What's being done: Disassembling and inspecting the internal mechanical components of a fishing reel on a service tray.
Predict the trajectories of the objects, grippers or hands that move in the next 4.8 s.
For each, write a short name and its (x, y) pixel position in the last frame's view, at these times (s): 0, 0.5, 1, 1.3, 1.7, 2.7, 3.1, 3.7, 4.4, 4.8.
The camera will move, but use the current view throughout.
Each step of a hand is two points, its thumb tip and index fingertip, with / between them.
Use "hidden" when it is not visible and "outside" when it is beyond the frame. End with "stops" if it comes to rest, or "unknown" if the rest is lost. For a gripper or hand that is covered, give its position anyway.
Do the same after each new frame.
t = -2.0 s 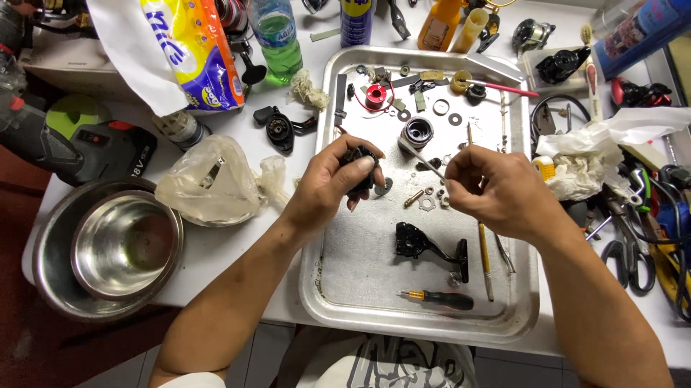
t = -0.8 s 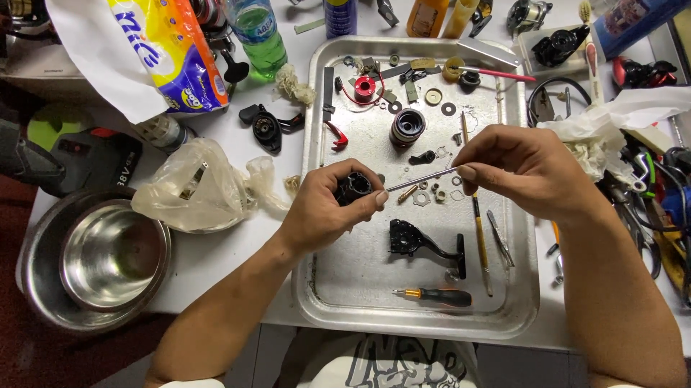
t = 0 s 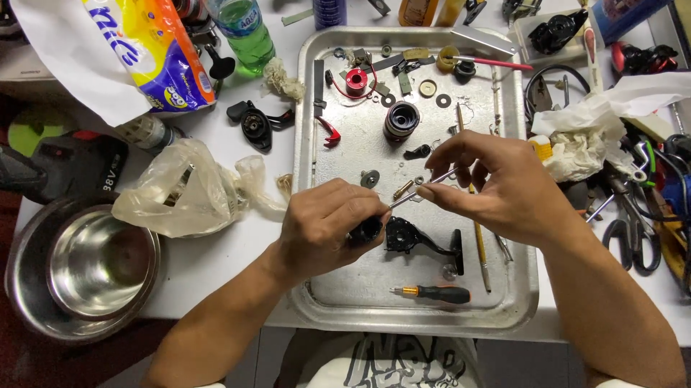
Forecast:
black fishing reel body: (365, 228) (372, 242) (365, 234) (349, 204) (344, 196) (343, 187) (341, 186) (357, 214) (344, 200) (357, 220)
thin steel reel shaft: (421, 190) (420, 196) (427, 192) (424, 181) (419, 178) (411, 181) (417, 176) (422, 197) (417, 180) (417, 201)
left hand: (391, 218)/(384, 210) (393, 223)/(386, 220) (391, 224)/(386, 219) (382, 205)/(377, 203) (377, 199)/(372, 200) (372, 189)/(367, 191) (371, 189)/(366, 191) (387, 216)/(384, 212) (377, 204)/(373, 204) (389, 217)/(383, 215)
right hand: (428, 193)/(432, 173) (446, 168)/(440, 151) (474, 139)/(469, 140) (422, 192)/(431, 145) (476, 135)/(469, 133) (433, 185)/(438, 165) (520, 112)/(517, 110) (417, 206)/(420, 181) (527, 109)/(531, 102) (430, 209)/(421, 187)

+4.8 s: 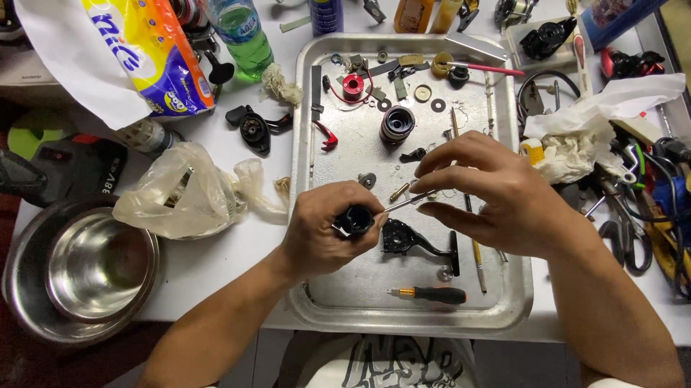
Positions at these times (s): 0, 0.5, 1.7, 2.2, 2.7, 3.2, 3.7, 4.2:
black fishing reel body: (354, 221) (348, 213) (331, 185) (337, 189) (342, 189) (347, 193) (367, 192) (376, 198)
thin steel reel shaft: (412, 202) (420, 193) (406, 171) (409, 175) (405, 168) (409, 171) (460, 134) (453, 144)
white tissue sheet: (605, 102) (605, 102) (575, 114) (577, 122) (585, 124) stops
left hand: (385, 218)/(379, 216) (380, 216)/(375, 212) (362, 188)/(359, 188) (366, 189)/(361, 192) (366, 183)/(362, 188) (373, 185)/(373, 186) (377, 220)/(384, 164) (372, 230)/(396, 170)
right hand: (426, 210)/(416, 188) (509, 122)/(511, 121) (580, 127)/(624, 112) (601, 133)/(625, 111) (404, 201)/(432, 189) (450, 152)/(439, 161) (496, 117)/(499, 132) (491, 123)/(492, 136)

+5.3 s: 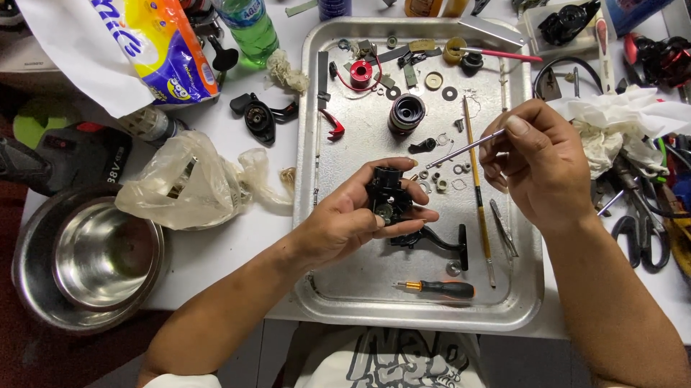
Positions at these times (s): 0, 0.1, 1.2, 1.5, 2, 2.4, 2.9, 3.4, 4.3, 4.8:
black fishing reel body: (388, 195) (389, 195) (404, 231) (405, 234) (406, 236) (406, 237) stops
thin steel reel shaft: (461, 151) (461, 151) (449, 188) (443, 195) (436, 203) (431, 208) (430, 211) stops
left hand: (377, 229)/(412, 168) (377, 229)/(413, 168) (382, 258)/(438, 209) (385, 260)/(438, 209) (389, 259)/(439, 213) (389, 260)/(438, 212) (387, 260)/(440, 212) (389, 258)/(440, 212) (389, 262)/(440, 214) (395, 261)/(440, 213)
right hand: (511, 123)/(508, 135) (510, 124)/(507, 137) (490, 152)/(481, 161) (473, 163)/(466, 173) (458, 175)/(451, 183) (450, 182)/(442, 189) (448, 192)/(444, 200) (446, 197)/(443, 204) stops

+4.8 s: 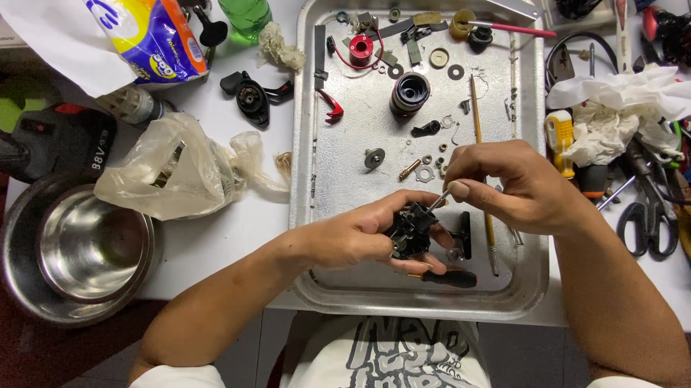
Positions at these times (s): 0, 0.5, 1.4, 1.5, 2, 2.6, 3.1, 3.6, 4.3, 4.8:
black fishing reel body: (411, 231) (412, 231) (413, 231) (413, 231) (412, 232) (413, 232) (405, 211) (310, 125) (288, 116) (281, 117)
thin steel reel shaft: (436, 203) (436, 204) (438, 204) (438, 204) (437, 205) (434, 206) (422, 176) (289, 74) (258, 69) (250, 66)
left hand: (396, 251)/(443, 201) (395, 252)/(443, 202) (394, 251)/(443, 211) (394, 250)/(443, 210) (396, 249)/(443, 210) (393, 250)/(442, 210) (408, 215)/(432, 192) (281, 98)/(320, 92) (257, 85)/(293, 88) (253, 84)/(288, 84)
right hand: (452, 189)/(448, 193) (453, 192)/(448, 196) (454, 189)/(457, 195) (451, 189)/(461, 199) (453, 186)/(461, 205) (446, 189)/(453, 204) (464, 150)/(462, 159) (468, 126)/(473, 135) (335, 216)/(333, 206) (310, 208)/(320, 209)

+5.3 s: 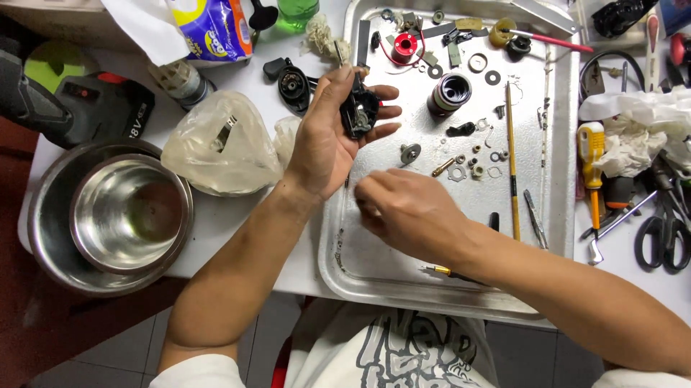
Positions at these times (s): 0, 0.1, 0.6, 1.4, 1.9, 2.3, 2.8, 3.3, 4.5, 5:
black fishing reel body: (360, 108) (367, 116) (416, 161) (421, 176) (424, 178) (418, 172) (415, 172) (418, 173) (417, 165) (416, 163)
thin steel reel shaft: (340, 56) (357, 71) (426, 132) (435, 153) (433, 152) (423, 147) (423, 151) (426, 148) (424, 139) (421, 135)
left hand: (351, 76)/(366, 76) (362, 81)/(376, 85) (450, 177)/(436, 151) (448, 200)/(443, 176) (452, 201)/(443, 177) (453, 191)/(437, 169) (454, 188)/(438, 169) (453, 191)/(438, 171) (450, 183)/(433, 165) (447, 180)/(432, 162)
right hand: (362, 206)/(369, 202) (394, 203)/(392, 197) (474, 180)/(472, 163) (465, 203)/(456, 188) (460, 200)/(466, 192) (463, 192)/(465, 193) (467, 188)/(466, 188) (468, 189)/(466, 188) (612, 176)/(634, 183) (626, 204)/(590, 197)

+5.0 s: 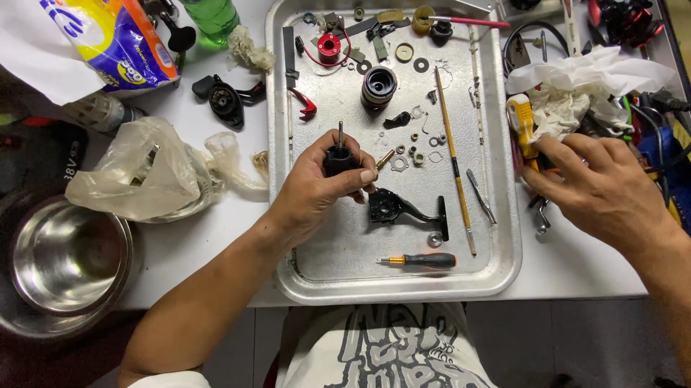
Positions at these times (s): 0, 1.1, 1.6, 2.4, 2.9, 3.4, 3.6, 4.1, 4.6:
black fishing reel body: (340, 163) (329, 159) (338, 169) (344, 176) (343, 175) (344, 172) (345, 172) (344, 167) (350, 157)
thin steel reel shaft: (340, 135) (329, 132) (342, 144) (354, 155) (353, 154) (352, 148) (352, 146) (348, 137) (335, 123)
yellow-handled screwdriver: (524, 129) (406, 172) (412, 201) (415, 203) (414, 203) (417, 204) (420, 204) (416, 201) (392, 198)
left hand: (372, 175)/(356, 158) (364, 173)/(347, 156) (373, 186)/(358, 169) (380, 194)/(366, 177) (380, 190)/(364, 173) (378, 188)/(365, 171) (379, 188)/(364, 170) (370, 180)/(363, 162) (333, 150)/(354, 137)
right hand: (560, 171)/(526, 169) (435, 196)/(403, 150) (431, 216)/(396, 181) (433, 224)/(401, 185) (429, 225)/(394, 187) (429, 226)/(395, 189) (428, 226)/(394, 191) (433, 224)/(394, 185) (407, 220)/(371, 182)

